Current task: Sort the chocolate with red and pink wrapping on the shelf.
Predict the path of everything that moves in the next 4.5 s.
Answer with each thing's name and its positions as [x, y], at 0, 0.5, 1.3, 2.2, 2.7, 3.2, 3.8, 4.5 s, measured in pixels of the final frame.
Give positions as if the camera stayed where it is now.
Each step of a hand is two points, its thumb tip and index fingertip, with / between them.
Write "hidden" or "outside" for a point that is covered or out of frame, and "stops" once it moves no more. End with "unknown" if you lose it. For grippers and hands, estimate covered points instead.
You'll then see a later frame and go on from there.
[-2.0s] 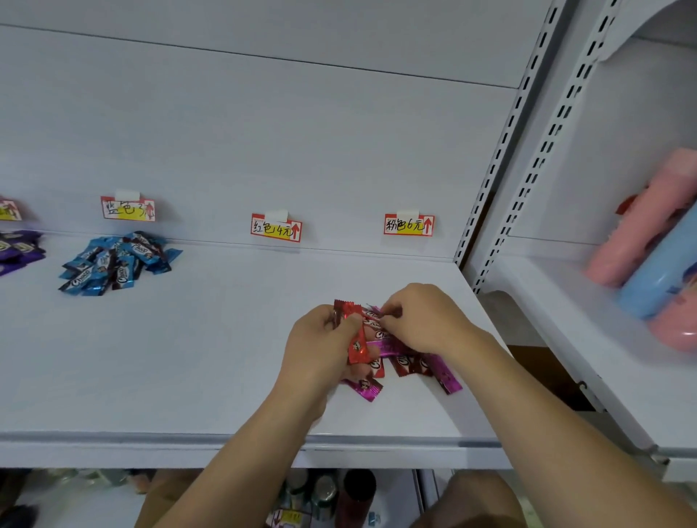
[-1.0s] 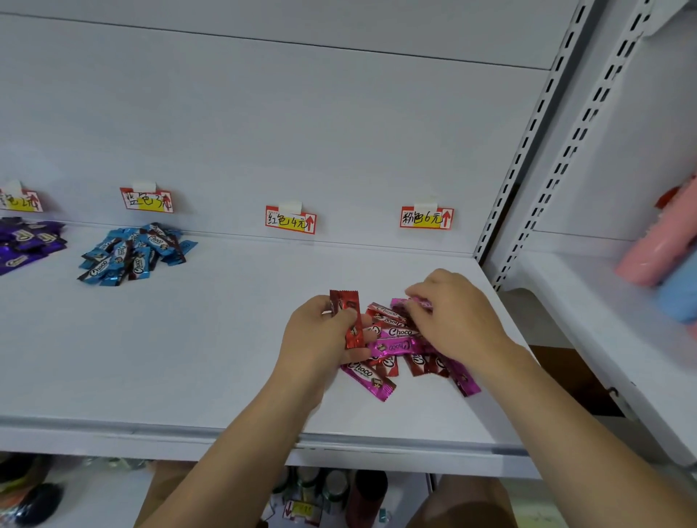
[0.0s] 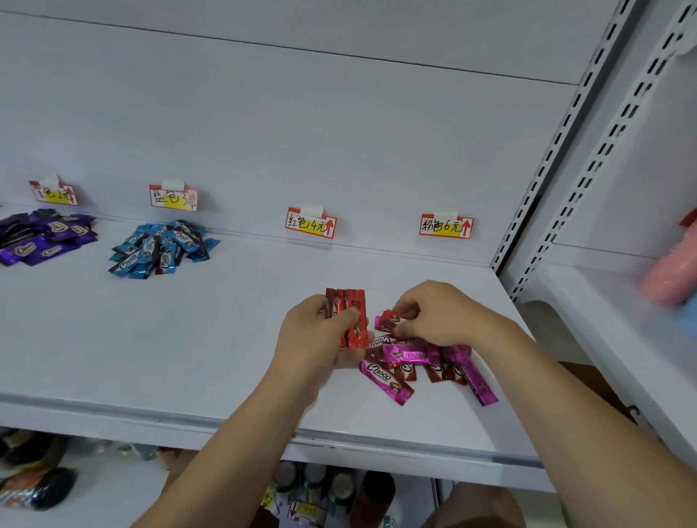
bunch of red chocolate packets: [340, 316] [281, 280] [272, 248] [280, 253] stops
red chocolate packet: [356, 318] [301, 285] [284, 249] [302, 254] stops
red chocolate packet: [391, 321] [329, 283] [309, 250] [319, 256] stops
red chocolate packet: hidden [372, 352] [372, 352] [383, 341] [353, 314] [360, 310] [343, 312] [366, 305]
red chocolate packet: hidden hidden hidden [396, 362] [400, 344] [380, 312] [362, 324] [382, 319]
red chocolate packet: hidden hidden hidden hidden hidden [406, 352] [391, 349] [390, 303]
pink chocolate packet: [411, 354] [411, 354] hidden [420, 359] [428, 373] [437, 390] stops
left hand: [352, 314]/[352, 312] [301, 286]/[295, 280] [283, 280]/[287, 255] [373, 345]/[363, 338] [348, 327]/[354, 328] [364, 307]/[371, 316] [359, 325]/[363, 317] [389, 304]/[388, 310]
right hand: [394, 331]/[394, 318] [335, 275]/[335, 278] [289, 276]/[303, 254] [415, 367]/[411, 346] [389, 355]/[396, 349] [387, 286]/[390, 291] [387, 349]/[406, 359] [399, 299]/[394, 299]

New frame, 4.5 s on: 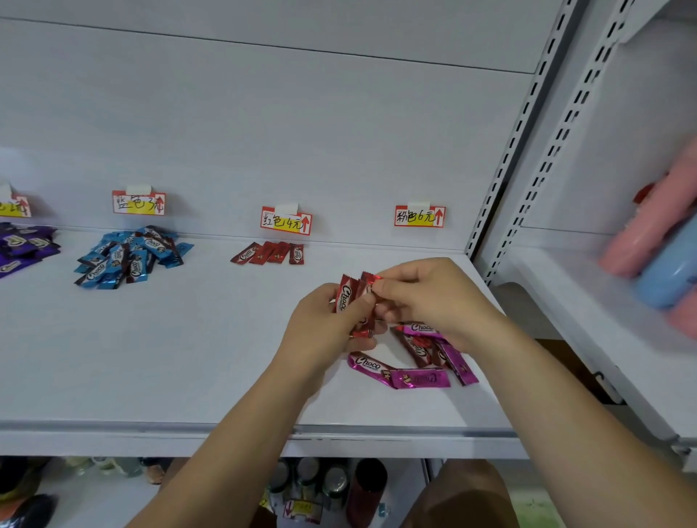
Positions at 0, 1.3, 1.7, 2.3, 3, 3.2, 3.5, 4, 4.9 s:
red chocolate packet: [345, 298] [281, 254] [278, 266] [270, 272] stops
red chocolate packet: [363, 310] [291, 263] [285, 283] stops
red chocolate packet: [368, 294] [270, 258] hidden hidden hidden hidden hidden hidden hidden
red chocolate packet: [419, 348] [307, 259] stops
red chocolate packet: hidden hidden hidden hidden [419, 337] [418, 331] [416, 321] [413, 304] [372, 315]
red chocolate packet: hidden hidden hidden [444, 355] [440, 346] [441, 349] [443, 346] [421, 304] [371, 306]
left hand: [368, 295]/[368, 301] [278, 263]/[285, 256] [268, 249]/[269, 239] [346, 292]/[349, 292] [406, 328]/[388, 340] [430, 334]/[409, 329] [386, 324]/[379, 335] [396, 313]/[399, 316] [376, 303]/[378, 304]
right hand: [378, 290]/[373, 290] [323, 264]/[305, 257] [292, 279]/[302, 266] [370, 290]/[372, 276] [451, 346]/[443, 330] [434, 357]/[434, 338] [430, 351]/[433, 346] [441, 312]/[435, 299] [407, 317]/[418, 314]

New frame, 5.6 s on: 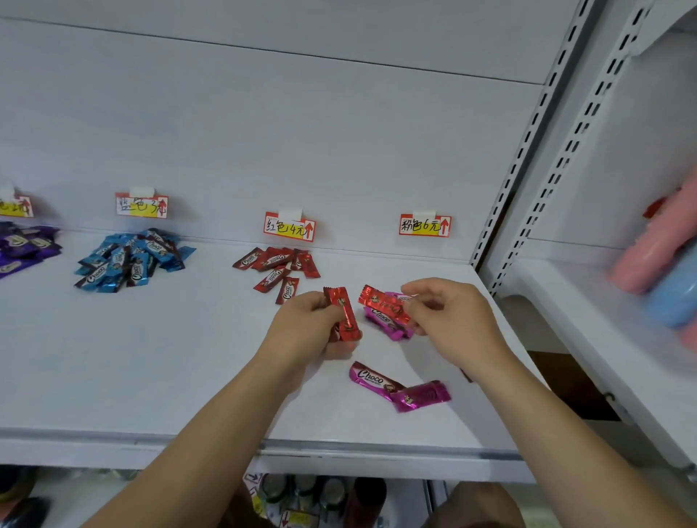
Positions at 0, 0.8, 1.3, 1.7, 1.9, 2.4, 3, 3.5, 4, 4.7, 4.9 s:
pink chocolate packet: [405, 300] [405, 300] [405, 300] [405, 300] [405, 300] [405, 300] [405, 300] [405, 300] [389, 283] [388, 264] [388, 263]
red chocolate packet: [334, 318] [274, 269] stops
red chocolate packet: [344, 312] [281, 265] hidden hidden hidden hidden hidden hidden hidden hidden hidden
red chocolate packet: [384, 304] [303, 262] stops
pink Choco packet: [377, 381] [377, 381] [377, 381] [377, 381] [377, 381] [377, 381] [371, 378] [357, 353] [382, 328] [394, 291] [395, 288]
pink chocolate packet: [420, 395] [420, 395] [420, 395] [420, 395] [420, 395] [420, 395] [420, 395] [422, 367] [424, 331] [422, 294] [422, 290]
pink chocolate packet: [387, 323] [389, 325] [391, 327] [378, 333] [368, 321] [360, 321] [388, 334] [388, 334] [400, 307] [402, 277] [402, 274]
pink chocolate packet: hidden [468, 365] [468, 365] [467, 372] [466, 376] [456, 359] [460, 358] [454, 351] [438, 318] hidden hidden
pink chocolate packet: hidden [470, 338] hidden hidden hidden [454, 325] [463, 325] [468, 324] [441, 295] [424, 268] [423, 266]
left hand: [341, 316]/[347, 317] [269, 275]/[265, 286] [379, 336]/[380, 334] [372, 331]/[370, 336] [362, 324]/[358, 331] [342, 305]/[342, 311] [397, 388]/[386, 340] [362, 345]/[343, 319] [380, 326]/[358, 295] [380, 285]/[368, 288] [384, 283]/[369, 282]
right hand: [412, 305]/[401, 296] [289, 282]/[300, 267] [429, 308]/[421, 295] [439, 341]/[430, 341] [421, 318]/[420, 300] [458, 331]/[445, 314] [452, 364]/[450, 345] [444, 360]/[453, 326] [433, 337]/[454, 305] [413, 292]/[434, 273] [413, 287]/[436, 269]

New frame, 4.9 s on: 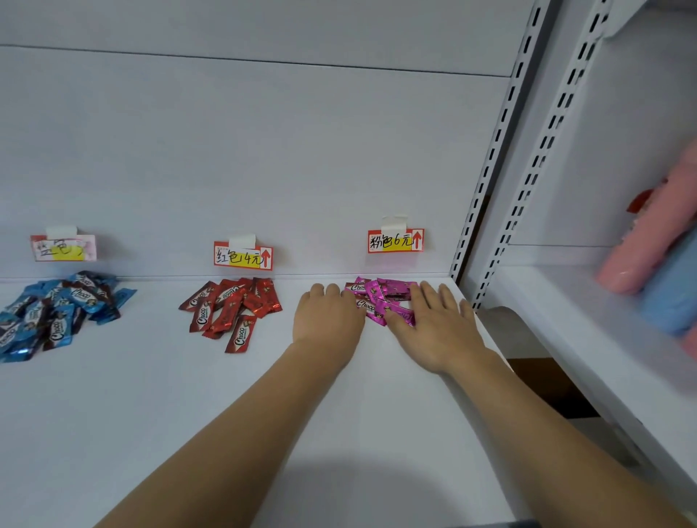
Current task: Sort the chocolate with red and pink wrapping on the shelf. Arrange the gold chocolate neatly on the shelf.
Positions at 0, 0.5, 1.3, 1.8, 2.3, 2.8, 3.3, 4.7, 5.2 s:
left hand: [358, 308]/[343, 307] [317, 346]/[291, 308] outside outside outside outside outside outside outside
right hand: [390, 311]/[414, 285] [348, 348]/[372, 298] outside/[26, 328] outside outside outside outside outside outside

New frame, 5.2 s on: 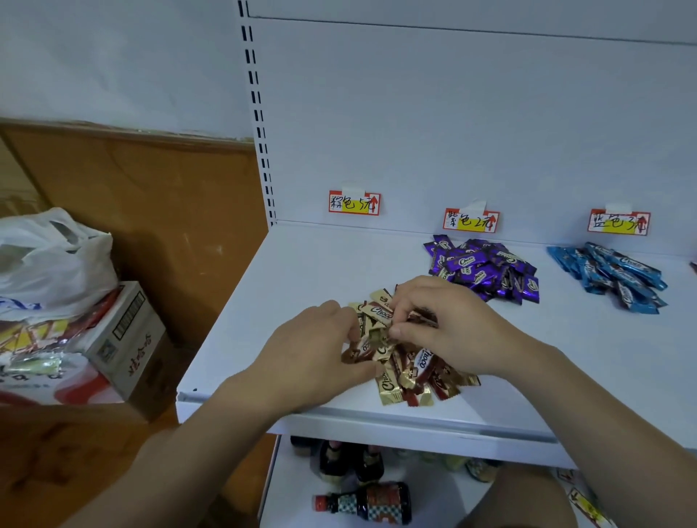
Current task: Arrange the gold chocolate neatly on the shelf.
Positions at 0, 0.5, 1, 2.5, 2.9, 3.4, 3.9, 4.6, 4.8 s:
gold Choco packet: [355, 337] [318, 285] [312, 258] [310, 267] [315, 263] [301, 232] [300, 228] stops
gold Choco packet: [381, 314] [372, 278] [352, 252] [343, 267] [338, 259] [330, 232] stops
gold Choco packet: hidden hidden hidden hidden hidden hidden hidden [387, 320] [369, 313]
left hand: [385, 363]/[357, 342] [301, 288]/[315, 288] [291, 258]/[298, 261] [301, 265]/[310, 271] [304, 268]/[312, 266] [310, 247]/[301, 237] [309, 244]/[300, 230] [350, 287]/[331, 299] [381, 322]/[367, 298]
right hand: [390, 334]/[396, 331] [388, 278]/[374, 274] [371, 254]/[354, 248] [355, 271]/[348, 274] [348, 271]/[346, 272] [317, 249]/[336, 242] [318, 249]/[336, 241] [371, 274]/[377, 278] [380, 313]/[389, 310]

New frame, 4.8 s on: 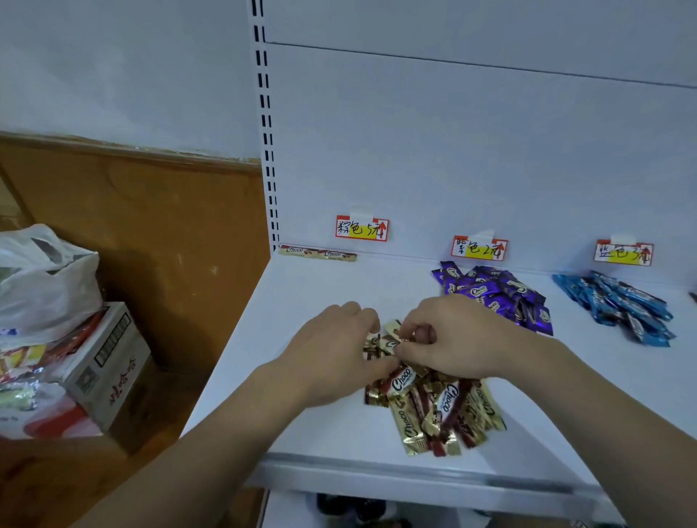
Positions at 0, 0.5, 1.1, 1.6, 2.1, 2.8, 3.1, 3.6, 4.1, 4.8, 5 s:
gold Choco packet: [381, 345] [389, 346] [336, 323] [316, 312] [309, 303] [300, 283] [295, 270] [296, 261] stops
gold Choco packet: [407, 335] [433, 348] [383, 304] [357, 316] [348, 310] [344, 286] [335, 274] [332, 264] stops
left hand: [397, 358]/[379, 330] [397, 354]/[389, 340] [319, 310]/[326, 317] [303, 319]/[308, 316] [304, 316]/[303, 308] [310, 303]/[303, 292] [305, 289]/[299, 274] [307, 283]/[300, 263] [308, 282]/[301, 260] [382, 366]/[391, 336] [368, 361]/[378, 349]
right hand: [395, 347]/[403, 343] [439, 369]/[432, 345] [392, 309]/[386, 307] [396, 299]/[377, 295] [376, 319]/[350, 311] [343, 307]/[345, 296] [333, 292]/[340, 280] [326, 285]/[337, 272] [324, 285]/[335, 265] [394, 337]/[383, 328] [390, 352]/[384, 340]

